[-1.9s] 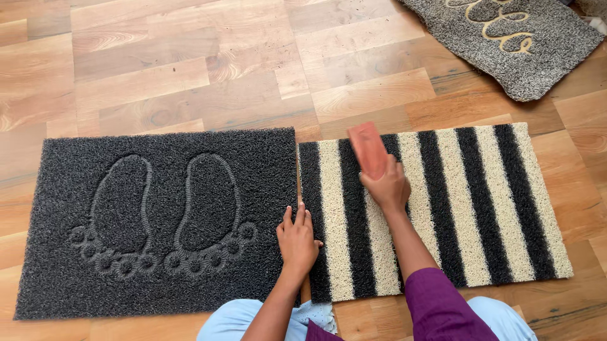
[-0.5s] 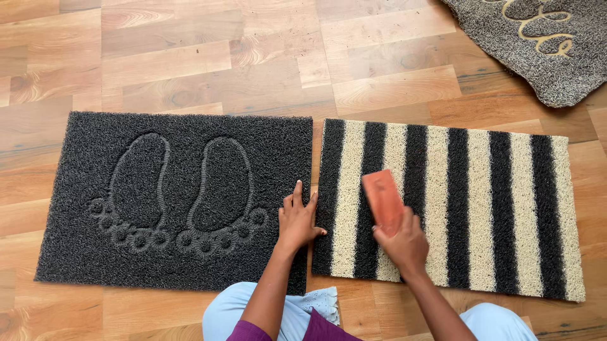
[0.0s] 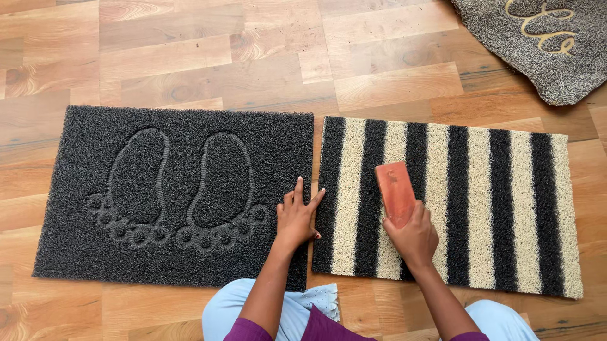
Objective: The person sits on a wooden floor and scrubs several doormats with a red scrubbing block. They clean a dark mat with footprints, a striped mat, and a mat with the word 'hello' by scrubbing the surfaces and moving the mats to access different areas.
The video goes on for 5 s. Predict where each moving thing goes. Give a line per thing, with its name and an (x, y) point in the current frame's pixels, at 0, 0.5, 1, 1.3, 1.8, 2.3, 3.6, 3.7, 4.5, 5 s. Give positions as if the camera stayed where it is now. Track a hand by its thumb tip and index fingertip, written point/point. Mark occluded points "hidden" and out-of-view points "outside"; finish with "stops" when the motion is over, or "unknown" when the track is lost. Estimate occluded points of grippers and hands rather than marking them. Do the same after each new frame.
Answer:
red scrubbing brush: (397, 195) (400, 212) (360, 229) (375, 230) (434, 206) (364, 222) (402, 194) (432, 190) (440, 189) (397, 194)
left hand: (318, 241)/(324, 189) (326, 237)/(319, 190) (318, 226)/(314, 188) (319, 227)/(318, 192) (317, 224)/(318, 193) (313, 213)/(314, 193) (318, 221)/(311, 191) (317, 221)/(310, 191) (313, 222)/(309, 193) (309, 218)/(310, 192)
right hand: (385, 221)/(416, 202) (396, 241)/(418, 215) (367, 260)/(385, 231) (375, 260)/(397, 239) (419, 231)/(453, 220) (369, 250)/(389, 228) (396, 224)/(422, 210) (418, 212)/(450, 207) (422, 212)/(456, 209) (399, 220)/(425, 207)

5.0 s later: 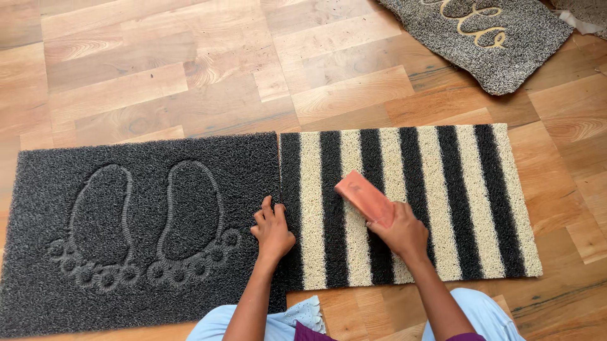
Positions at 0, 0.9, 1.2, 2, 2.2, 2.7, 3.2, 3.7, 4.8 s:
red scrubbing brush: (366, 199) (413, 174) (346, 197) (365, 162) (442, 153) (384, 203) (330, 254) (387, 211) (463, 153)
left hand: (284, 234)/(282, 208) (303, 238)/(281, 209) (299, 240)/(281, 214) (319, 248)/(299, 209) (317, 250)/(301, 209) (314, 250)/(302, 211) (304, 239)/(304, 212) (315, 237)/(297, 210) (317, 237)/(298, 209)
right hand: (370, 224)/(394, 208) (396, 196)/(428, 191) (349, 226)/(369, 204) (365, 189)/(384, 170) (417, 173)/(450, 168) (383, 230)/(404, 208) (337, 276)/(356, 244) (380, 239)/(407, 224) (449, 174)/(481, 163)

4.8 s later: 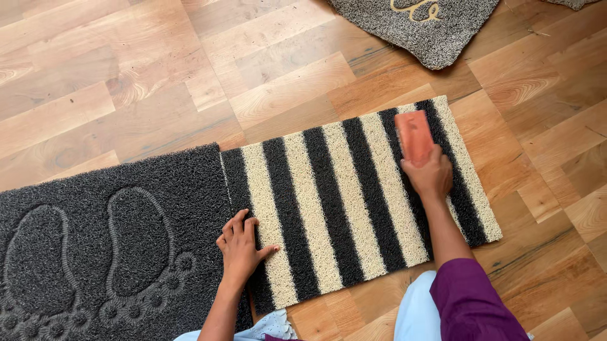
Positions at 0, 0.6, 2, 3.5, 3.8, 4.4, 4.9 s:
red scrubbing brush: (415, 139) (414, 123) (422, 183) (444, 209) (303, 246) (295, 231) (353, 187)
left hand: (279, 249)/(256, 223) (280, 250)/(257, 222) (282, 245)/(253, 220) (276, 255)/(250, 216) (267, 277)/(253, 216) (275, 269)/(256, 215) (277, 272)/(249, 213)
right hand: (405, 163)/(434, 147) (404, 149)/(431, 130) (407, 207)/(440, 202) (417, 226)/(462, 232) (302, 278)/(328, 246) (300, 260)/(324, 237) (343, 211)/(369, 209)

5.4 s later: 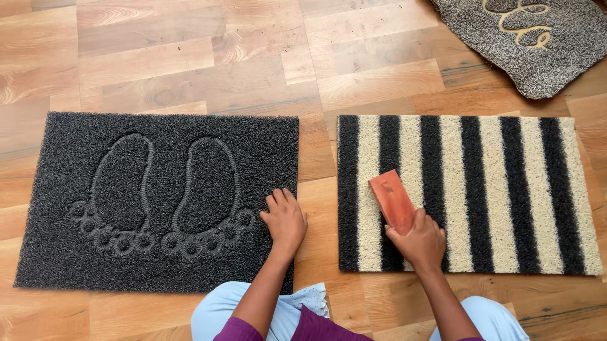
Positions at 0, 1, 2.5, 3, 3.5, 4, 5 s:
red scrubbing brush: (394, 203) (353, 232) (413, 187) (399, 168) (316, 168) (325, 176) (326, 206)
dark footprint doormat: (166, 200) (276, 195) (292, 194) (293, 193) (295, 193) stops
black and cream striped doormat: (466, 192) (533, 188) stops
left hand: (301, 212)/(283, 192) (302, 251)/(285, 205) (300, 242)/(296, 198) (298, 241)/(294, 197) (301, 241)/(296, 198) (300, 235)/(296, 193) (291, 226)/(292, 192)
right hand: (388, 230)/(414, 220) (355, 259)/(377, 242) (393, 207)/(427, 201) (385, 190)/(414, 182) (316, 195)/(340, 169) (317, 200)/(344, 182) (322, 231)/(343, 220)

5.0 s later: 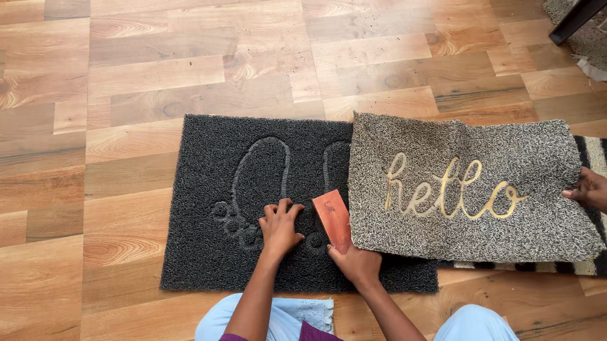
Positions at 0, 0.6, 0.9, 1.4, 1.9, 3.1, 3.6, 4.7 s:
red scrubbing brush: (335, 222) (322, 233) (314, 242) (331, 251) (393, 155) (307, 174) (311, 156) (237, 125)
dark footprint doormat: (304, 204) (309, 209) (308, 210) (308, 210) (308, 211) (305, 207) (309, 214) (309, 221)
grey 'hello' doormat: (467, 189) (467, 189) (467, 189) (467, 189) (486, 186) (468, 159) stops
left hand: (300, 241)/(301, 207) (299, 243)/(300, 213) (287, 232)/(293, 214) (285, 233)/(293, 222) (286, 233)/(291, 228) (285, 235)/(289, 228) (256, 226)/(238, 202) (258, 220)/(247, 203)
right hand: (330, 246)/(351, 236) (312, 260)/(343, 236) (303, 270)/(333, 247) (332, 281)/(353, 255) (390, 177)/(416, 159) (301, 198)/(326, 178) (302, 176)/(327, 165) (234, 147)/(256, 128)

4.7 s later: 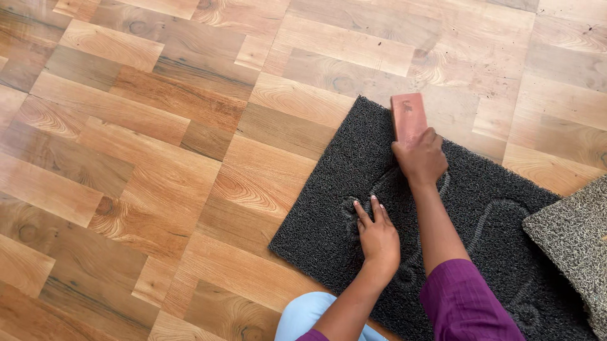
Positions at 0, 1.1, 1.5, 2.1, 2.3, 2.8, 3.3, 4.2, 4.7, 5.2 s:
red scrubbing brush: (410, 123) (433, 220) (391, 256) (429, 277) (463, 280) (439, 295) (507, 322) (498, 318) (479, 313) (493, 309)
dark footprint doormat: (444, 258) (458, 250) (443, 244) (441, 241) (443, 236) (442, 233) (442, 237) (415, 219) (376, 204) (376, 206)
left hand: (384, 226)/(379, 203) (344, 216)/(342, 189) (376, 222)/(339, 191) (406, 240)/(411, 206) (412, 247)/(418, 210) (418, 247)/(418, 206) (418, 246)/(419, 205) (396, 222)/(394, 186) (376, 205)/(377, 175) (426, 251)/(426, 210)
right hand: (396, 144)/(428, 134) (422, 246)/(455, 230) (387, 285)/(421, 263) (415, 301)/(455, 293) (450, 306)/(490, 294) (425, 321)/(467, 308) (480, 338)/outside outside/(529, 338) outside/(504, 333) (481, 339)/(521, 329)

